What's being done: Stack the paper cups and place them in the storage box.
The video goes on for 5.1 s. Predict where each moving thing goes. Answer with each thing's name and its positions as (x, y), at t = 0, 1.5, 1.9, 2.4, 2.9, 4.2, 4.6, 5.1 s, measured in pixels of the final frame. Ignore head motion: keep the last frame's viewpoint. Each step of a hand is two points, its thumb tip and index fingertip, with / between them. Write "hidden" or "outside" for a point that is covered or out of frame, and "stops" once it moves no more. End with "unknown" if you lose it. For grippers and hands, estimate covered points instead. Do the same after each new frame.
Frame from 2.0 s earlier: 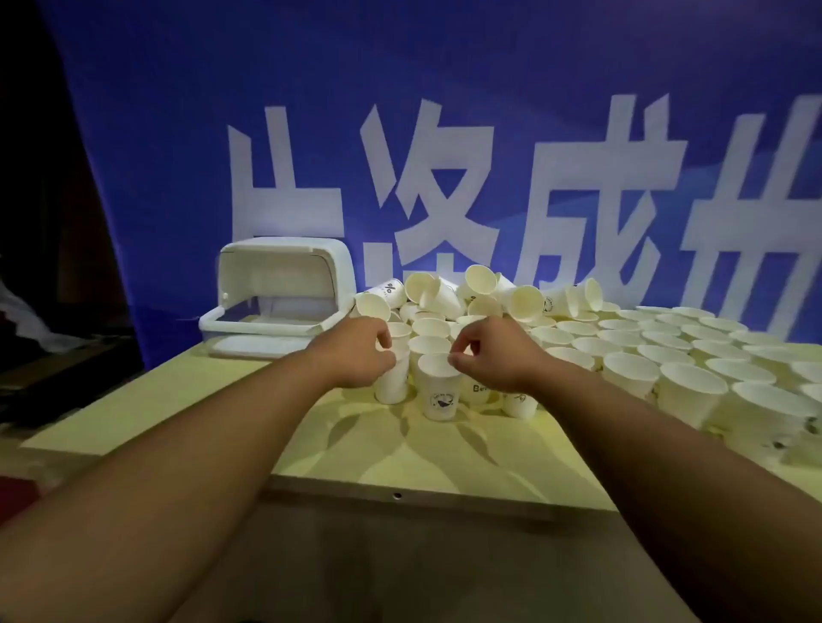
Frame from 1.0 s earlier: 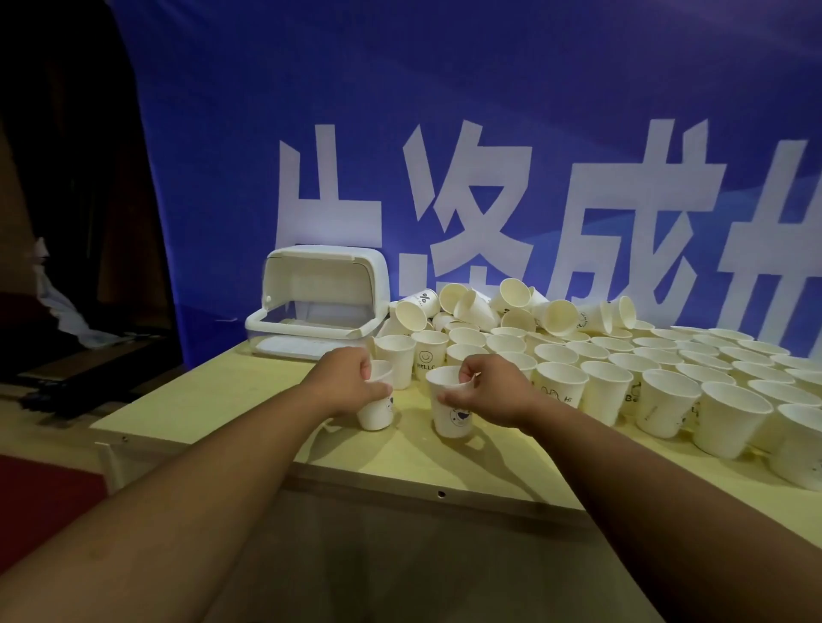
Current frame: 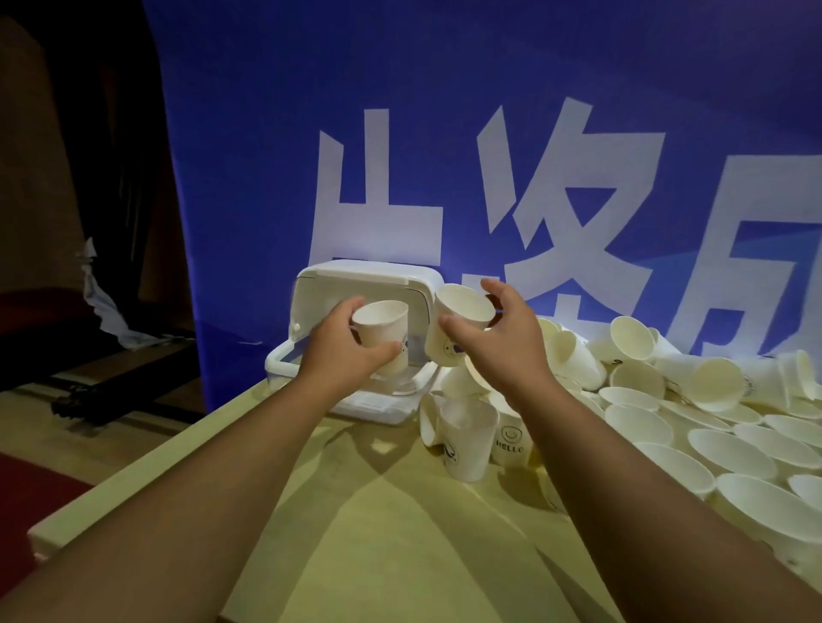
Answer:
white paper cup: (383, 337) (393, 386) stops
paper cup with round logo: (459, 324) (394, 354) (395, 360) (395, 360) hidden hidden hidden hidden
paper cup with dark drawing: (466, 438) (466, 438) (466, 438) (469, 432) (410, 368) (387, 359) (390, 364) hidden
white paper cup: (462, 382) hidden (468, 370) (467, 370) (472, 346) (412, 332) (390, 330) (387, 345)
left hand: (400, 341)/(363, 296) (406, 386)/(374, 317) (406, 379)/(388, 343) (468, 451)/(465, 430) (417, 369)/(395, 347) (393, 375)/(376, 337) (384, 370)/(360, 321) (373, 363)/(360, 306)
right hand: (443, 309)/(483, 274) (400, 341)/(414, 309) (470, 341)/(478, 335) (457, 381)/(481, 364) (465, 351)/(488, 312) (406, 318)/(435, 286) (401, 354)/(400, 320) (420, 367)/(402, 340)

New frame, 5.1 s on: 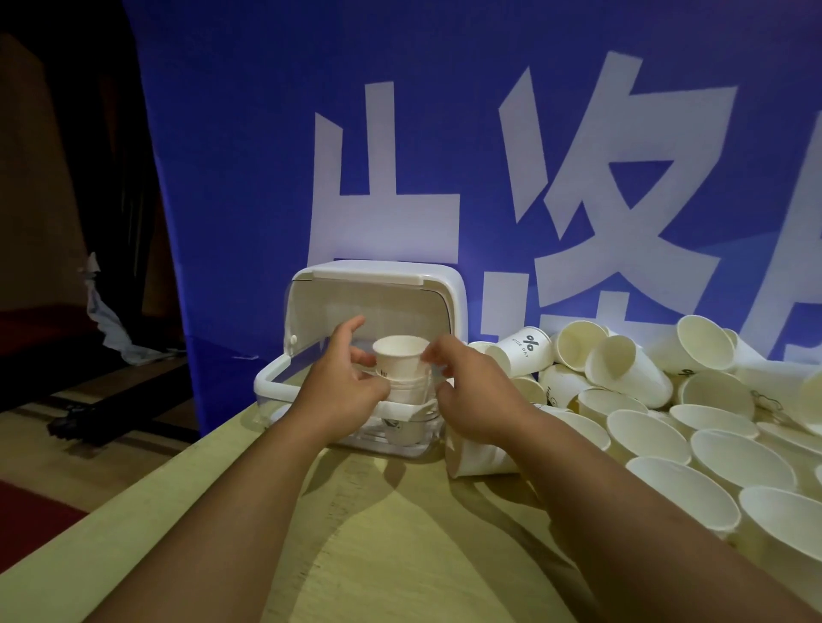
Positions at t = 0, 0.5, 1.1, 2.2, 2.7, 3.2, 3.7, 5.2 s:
white paper cup: (401, 360) (410, 374) (410, 369) (410, 369) hidden hidden hidden hidden
HELLO smiley paper cup: (478, 455) (478, 455) (500, 453) (406, 308) (419, 358) (415, 370) hidden hidden
HELLO smiley paper cup: hidden hidden (571, 466) (479, 348) (483, 343) (435, 319) (410, 363) (426, 362)
white printed paper cup: hidden hidden (488, 411) (488, 411) (488, 411) (488, 411) hidden (503, 397)
left hand: (384, 382)/(365, 313) (388, 382)/(394, 348) (466, 424)/(449, 421) (363, 318)/(366, 321) (406, 356)/(404, 369) (428, 391)/(382, 329) (418, 391)/(402, 362) (509, 453)/(509, 407)
right hand: (442, 387)/(419, 353) (449, 396)/(421, 351) (519, 442)/(555, 421) (481, 322)/(484, 315) (482, 319)/(485, 309) (449, 304)/(446, 307) (451, 404)/(409, 361) (544, 390)/(553, 360)

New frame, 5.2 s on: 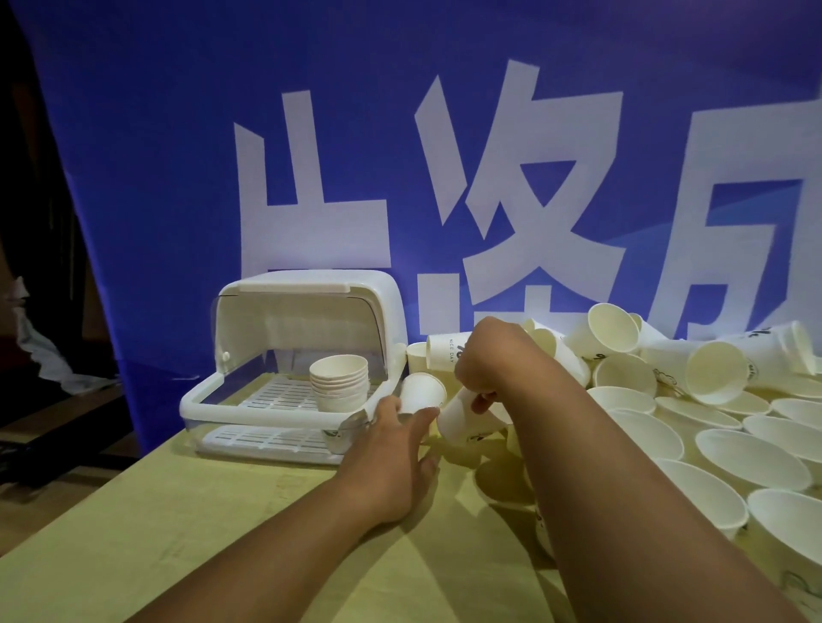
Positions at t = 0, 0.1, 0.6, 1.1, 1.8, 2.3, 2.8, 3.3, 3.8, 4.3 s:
white printed paper cup: (421, 397) (425, 399) (424, 415) (429, 431) (310, 319) (330, 347) (339, 369) hidden hidden hidden
paper cup with round logo: (470, 417) (471, 420) (486, 425) (479, 426) (407, 334) (383, 287) (352, 310) (337, 352) (331, 367) (337, 366)
left hand: (439, 450)/(439, 405) (440, 454)/(443, 412) (424, 459)/(440, 421) (454, 454)/(421, 399) (340, 346)/(278, 281) (353, 361)/(302, 304) (355, 397)/(313, 341) (352, 399)/(315, 342) (346, 394)/(319, 344) (481, 424)/(499, 414)
right hand: (464, 386)/(474, 356) (468, 385)/(477, 351) (474, 387)/(475, 352) (463, 389)/(466, 356) (409, 326)/(410, 302) (403, 295)/(395, 284) (379, 320)/(365, 308) (377, 365)/(343, 325) (370, 399)/(340, 347) (568, 380)/(578, 381)

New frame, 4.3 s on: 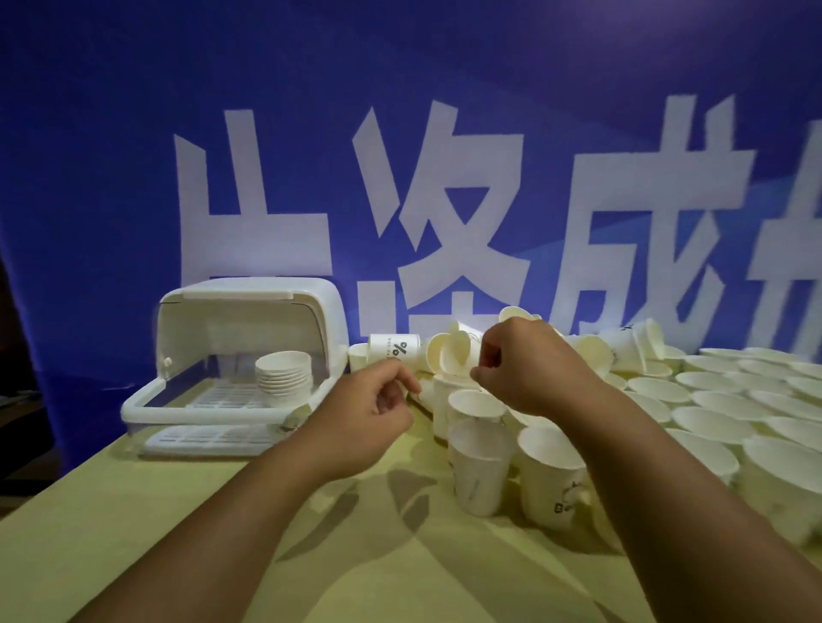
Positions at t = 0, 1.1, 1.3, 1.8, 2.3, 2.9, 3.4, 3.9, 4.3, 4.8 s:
white paper cup: (479, 465) (372, 421) (315, 378) (250, 316) (281, 359) hidden hidden hidden hidden hidden
paper cup with black lettering: (554, 477) (486, 420) (451, 393) (355, 329) (312, 298) (286, 335) (279, 357) stops
HELLO smiley paper cup: (475, 410) (475, 410) (475, 410) (475, 410) (475, 410) (475, 410) (475, 410) (475, 410) (475, 410) (373, 440)
white paper cup: (452, 396) (452, 396) hidden hidden hidden hidden hidden hidden (445, 404) (461, 429)
left hand: (406, 407)/(419, 397) (381, 415)/(361, 383) (327, 368)/(299, 341) (256, 315)/(217, 291) (296, 380)/(266, 339) (290, 384)/(267, 363) (288, 395)/(269, 368) (291, 372)/(256, 346) (383, 455)/(418, 415) (387, 438)/(352, 426)
right hand: (473, 368)/(480, 369) (466, 390)/(469, 397) (435, 362)/(450, 365) (331, 314)/(372, 279) (291, 289)/(335, 251) (274, 318)/(297, 301) (278, 346)/(302, 360) (350, 348)/(355, 352) (477, 403)/(458, 393) (446, 418)/(453, 409)

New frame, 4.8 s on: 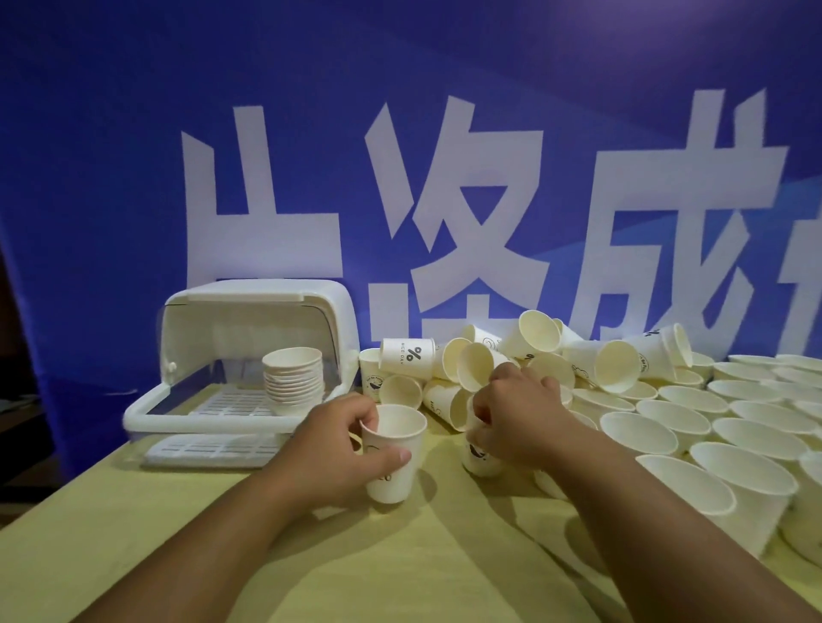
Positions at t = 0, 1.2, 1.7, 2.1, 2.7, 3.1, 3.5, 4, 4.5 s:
HELLO smiley paper cup: (392, 452) (280, 336) (286, 338) (303, 357) (294, 357) (294, 357) hidden hidden hidden
white paper cup: (483, 439) (439, 429) (436, 430) (436, 431) (382, 342) (298, 315) (288, 354) stops
left hand: (406, 450)/(368, 436) (287, 338)/(250, 307) (291, 336)/(264, 309) (289, 345)/(290, 340) (303, 400)/(272, 369) (302, 396)/(280, 390) (300, 394)/(280, 397) (310, 408)/(255, 355) (410, 441)/(412, 424)
right hand: (467, 428)/(473, 418) (411, 433)/(444, 382) (407, 435)/(439, 383) (407, 438)/(439, 385) (361, 326)/(391, 311) (272, 316)/(308, 281) (295, 335)/(313, 328) (358, 376)/(359, 377) (509, 400)/(509, 399)

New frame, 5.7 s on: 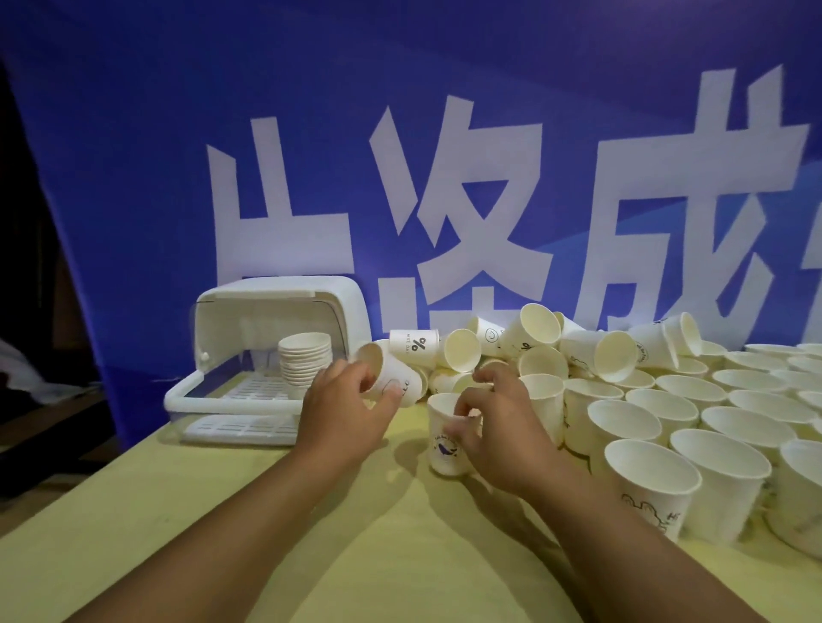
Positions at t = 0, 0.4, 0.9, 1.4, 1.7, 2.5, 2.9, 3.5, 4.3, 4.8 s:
white paper cup: (300, 405) (300, 405) (300, 405) (300, 405) (300, 405) (300, 405) (300, 405) (277, 398) (250, 369) (253, 368)
smiley paper cup: (389, 374) (372, 427) (358, 432) (267, 301) (273, 308) (296, 341) hidden hidden hidden hidden
paper cup with round logo: (452, 434) (450, 431) (447, 425) (377, 345) (354, 297) (323, 301) (297, 328) (283, 336) (249, 317) (249, 316)
left hand: (396, 384)/(372, 395) (395, 405)/(367, 398) (391, 442)/(342, 389) (299, 305)/(258, 277) (297, 310)/(253, 279) (315, 374)/(291, 326) (314, 379)/(289, 334) (291, 376)/(275, 339) (252, 355)/(243, 339) (245, 368)/(257, 364)
right hand: (444, 421)/(450, 414) (423, 451)/(466, 382) (421, 441)/(446, 405) (354, 350)/(386, 326) (330, 300)/(364, 281) (303, 311)/(341, 269) (314, 306)/(322, 296) (297, 365)/(301, 319) (278, 375)/(267, 342) (288, 382)/(277, 363)

